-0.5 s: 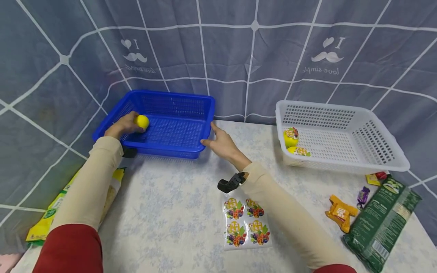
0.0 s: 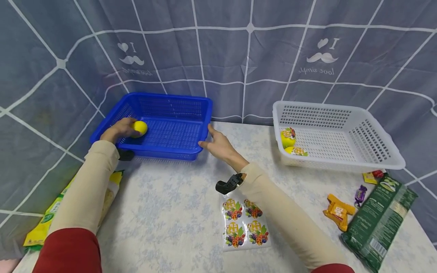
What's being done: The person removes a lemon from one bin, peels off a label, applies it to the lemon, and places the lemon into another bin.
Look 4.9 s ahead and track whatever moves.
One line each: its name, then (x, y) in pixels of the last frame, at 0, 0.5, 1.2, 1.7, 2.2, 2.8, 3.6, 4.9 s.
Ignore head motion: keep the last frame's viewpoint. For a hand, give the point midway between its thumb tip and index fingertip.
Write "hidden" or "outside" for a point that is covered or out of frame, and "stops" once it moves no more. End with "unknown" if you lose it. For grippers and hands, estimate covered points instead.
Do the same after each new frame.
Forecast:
yellow lemon: (139, 128) (138, 120) (162, 116) (213, 132) (240, 143) (242, 154) (242, 156) (245, 155)
white sheet of fruit labels: (244, 219) (244, 219) (244, 219) (244, 219) (244, 219) (244, 219) (244, 219) (255, 187)
colorful fruit label: (232, 209) (232, 209) (232, 209) (232, 209) (232, 209) (232, 209) (232, 209) (244, 174)
left hand: (134, 127) (135, 118) (161, 115) (211, 130) (238, 139) (238, 153) (236, 155) (243, 165)

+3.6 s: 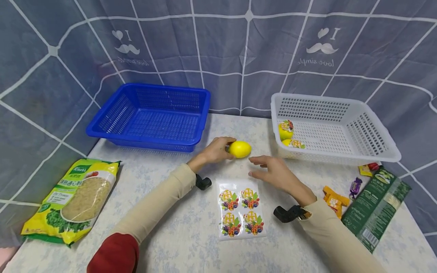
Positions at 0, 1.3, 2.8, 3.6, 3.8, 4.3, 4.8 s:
yellow lemon: (240, 149) (242, 147) (242, 147) (240, 152) (240, 156) (239, 161) (240, 162)
white sheet of fruit labels: (241, 209) (252, 179) (239, 197) stops
colorful fruit label: (229, 199) (241, 167) (237, 156) (236, 154) (237, 156) (243, 157) (241, 159)
left hand: (234, 148) (240, 158) (235, 150) (234, 147) (236, 148) stops
right hand: (247, 165) (266, 155) (247, 173) (235, 153) (235, 155) (237, 160) (236, 160)

